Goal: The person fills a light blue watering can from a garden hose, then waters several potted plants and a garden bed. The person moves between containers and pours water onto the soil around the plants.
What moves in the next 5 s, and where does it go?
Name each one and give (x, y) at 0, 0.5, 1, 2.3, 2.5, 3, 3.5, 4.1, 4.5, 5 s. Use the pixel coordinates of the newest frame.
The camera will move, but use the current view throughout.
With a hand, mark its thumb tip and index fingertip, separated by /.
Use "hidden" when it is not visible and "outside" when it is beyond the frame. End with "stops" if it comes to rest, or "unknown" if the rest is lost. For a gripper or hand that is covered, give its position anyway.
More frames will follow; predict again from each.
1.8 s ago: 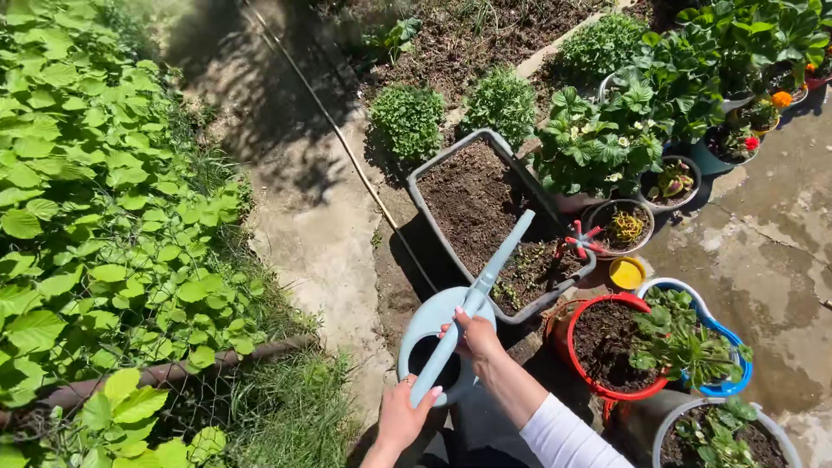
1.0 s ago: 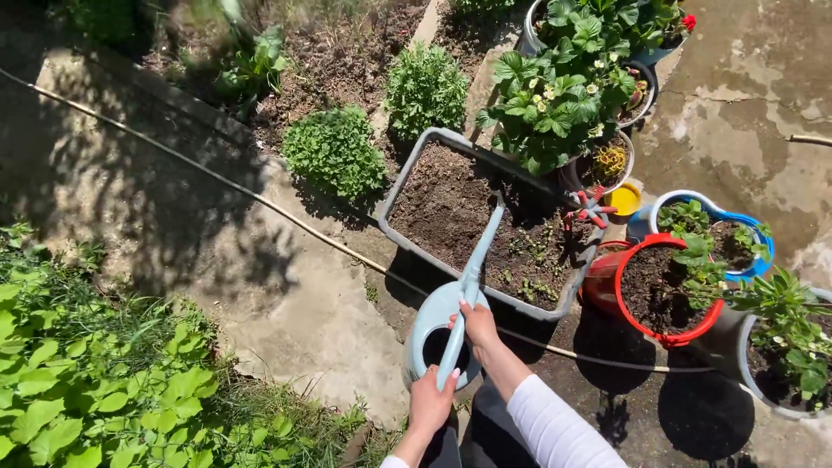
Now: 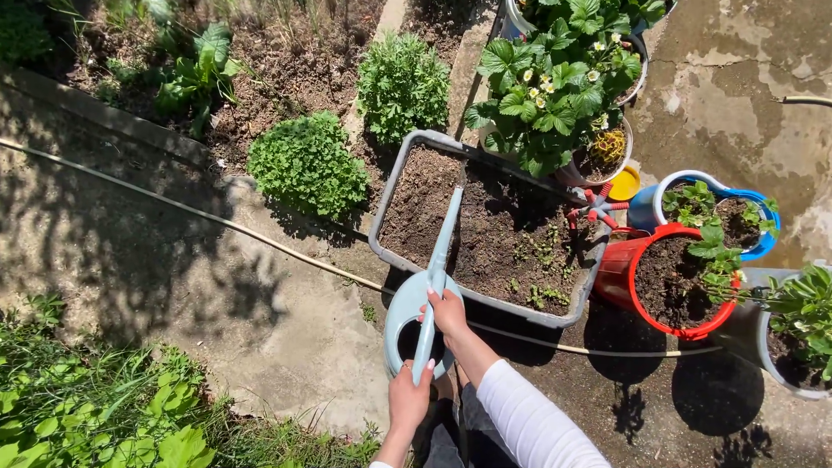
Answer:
light blue watering can: (426, 317) (411, 313) (411, 329) (404, 378) (397, 385) (394, 400) (406, 402) (420, 383) (445, 367) (486, 351)
left hand: (430, 361)/(424, 377) (417, 354)/(413, 372) (420, 370)/(416, 389) (415, 418)/(411, 432) (406, 425)/(398, 428) (402, 442)/(399, 463) (415, 445)/(409, 450) (430, 423)/(418, 441) (452, 407)/(437, 421) (495, 391)/(476, 403)
right hand: (429, 289)/(428, 296) (409, 284)/(407, 289) (407, 300)/(407, 304) (400, 344)/(401, 350) (389, 350)/(391, 355) (391, 365)/(395, 373) (413, 366)/(414, 373) (426, 346)/(426, 355) (450, 332)/(449, 341) (496, 319)/(490, 328)

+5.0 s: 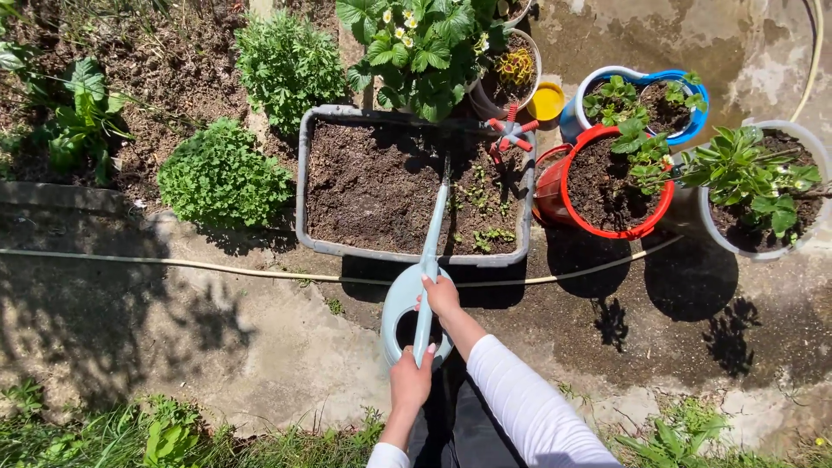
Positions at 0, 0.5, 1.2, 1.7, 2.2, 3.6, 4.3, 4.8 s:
light blue watering can: (420, 309) (445, 304) (453, 308) (427, 334) (402, 358) (361, 403) (353, 388) (384, 376)
left hand: (431, 346)/(420, 363) (457, 338)/(443, 352) (466, 343)/(451, 353) (439, 371)/(423, 377) (411, 399)/(393, 402) (371, 444)/(366, 462) (364, 424)/(359, 440) (393, 412)/(383, 427)
right hand: (424, 275)/(423, 285) (457, 269)/(454, 279) (473, 275)/(468, 284) (456, 305)/(450, 312) (438, 333)/(432, 338) (363, 365)/(366, 372) (354, 347)/(358, 352) (394, 335)/(395, 345)

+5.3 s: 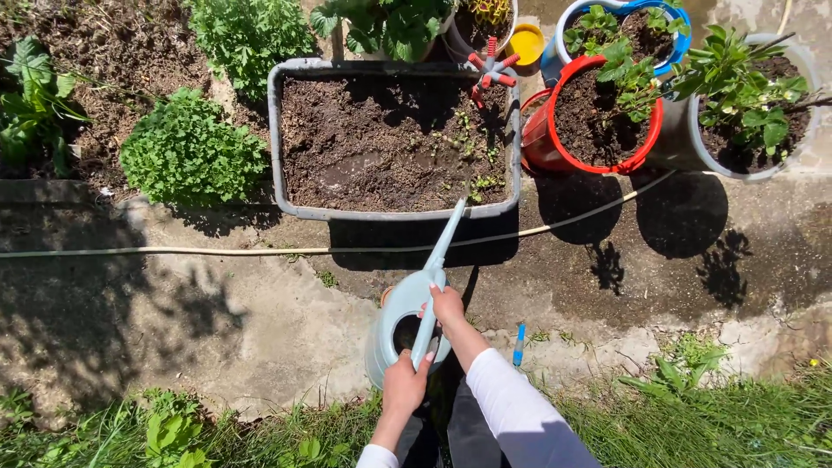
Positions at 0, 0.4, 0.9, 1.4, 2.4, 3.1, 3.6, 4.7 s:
light blue watering can: (413, 320) (411, 329) (377, 355) (358, 370) (314, 346) (307, 291) (333, 259) (454, 235)
left hand: (428, 354)/(415, 366) (429, 364)/(414, 372) (395, 389)/(385, 401) (370, 400)/(369, 420) (329, 378)/(336, 395) (312, 318)/(322, 337) (345, 293)/(357, 305) (472, 257)/(473, 264)
right hand: (433, 283)/(431, 294) (440, 295)/(437, 303) (395, 314)/(397, 325) (355, 328)/(360, 336) (300, 312)/(310, 320) (293, 259)/(303, 271) (355, 294)/(355, 288) (473, 274)/(475, 262)

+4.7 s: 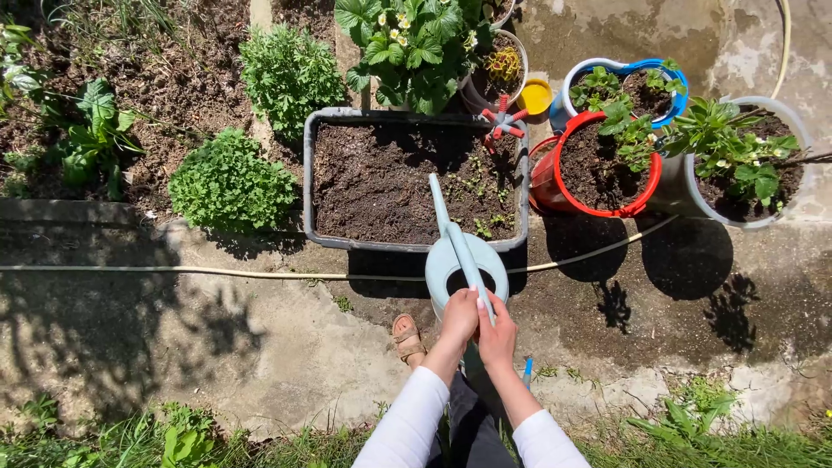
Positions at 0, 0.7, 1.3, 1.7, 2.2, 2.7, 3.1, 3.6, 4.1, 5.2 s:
light blue watering can: (464, 266) (524, 287) (507, 273) (520, 268) (532, 260) (516, 242) (538, 240) (547, 235) (509, 222) (366, 239)
left hand: (479, 287)/(480, 293) (410, 323)/(419, 327) (465, 292)/(461, 284) (522, 296)/(504, 264) (535, 288)/(514, 256) (529, 277)/(500, 244) (549, 273)/(526, 241) (566, 272)/(539, 240) (530, 259)/(501, 228) (409, 266)/(387, 258)
right hand: (480, 302)/(482, 291) (532, 285)/(543, 281) (515, 259)/(526, 255) (532, 251)/(542, 252) (537, 237)/(547, 236) (525, 215)/(534, 214) (551, 202)/(563, 200) (558, 193)/(568, 192) (511, 177)/(522, 172) (342, 205)/(356, 193)

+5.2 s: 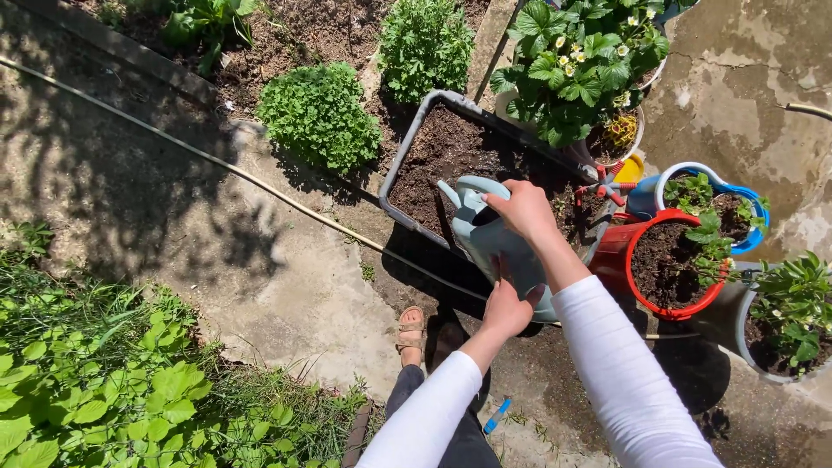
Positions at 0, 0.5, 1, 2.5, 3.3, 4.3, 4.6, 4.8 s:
light blue watering can: (497, 239) (519, 276) (583, 305) (743, 434) outside outside outside outside
left hand: (545, 286)/(505, 265) (569, 327)/(526, 311) (607, 358)/(571, 318) (745, 396)/(722, 393) outside outside outside outside
right hand: (489, 198)/(499, 192) (506, 240)/(518, 235) (581, 270)/(597, 265) outside outside outside outside outside

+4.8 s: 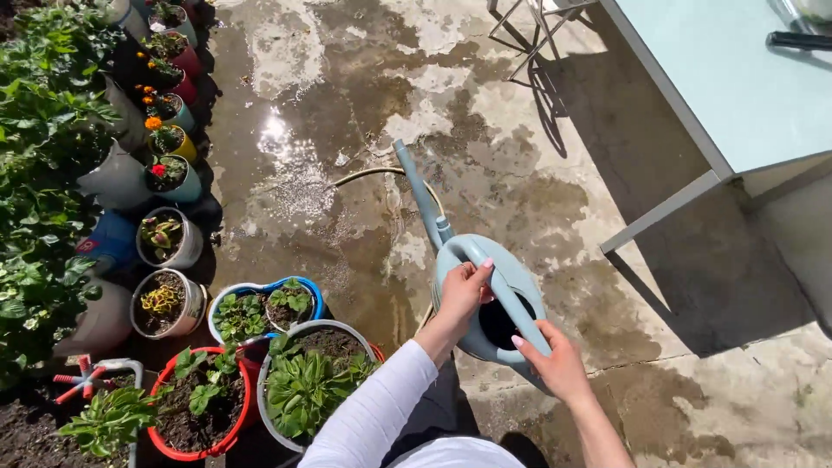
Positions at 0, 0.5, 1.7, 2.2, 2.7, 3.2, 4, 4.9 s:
light blue watering can: (484, 292) (379, 139) (296, 190) (291, 186) (290, 177) stops
beige garden hose: (419, 179) (419, 179) (365, 153) (371, 169) (355, 153) (338, 133) (348, 133) (352, 137)
left hand: (491, 260)/(482, 279) (381, 114)/(378, 124) (297, 181)/(290, 189) (289, 177)/(284, 183) (305, 179)/(297, 184) (341, 155)/(337, 167) (354, 144)/(344, 157) (360, 149)/(349, 160)
right hand: (515, 339)/(521, 339) (401, 172)/(402, 165) (372, 159)/(374, 160) (377, 169)/(381, 171) (359, 158)/(364, 160) (350, 139)/(349, 140) (360, 135)/(359, 136) (365, 137)/(363, 138)

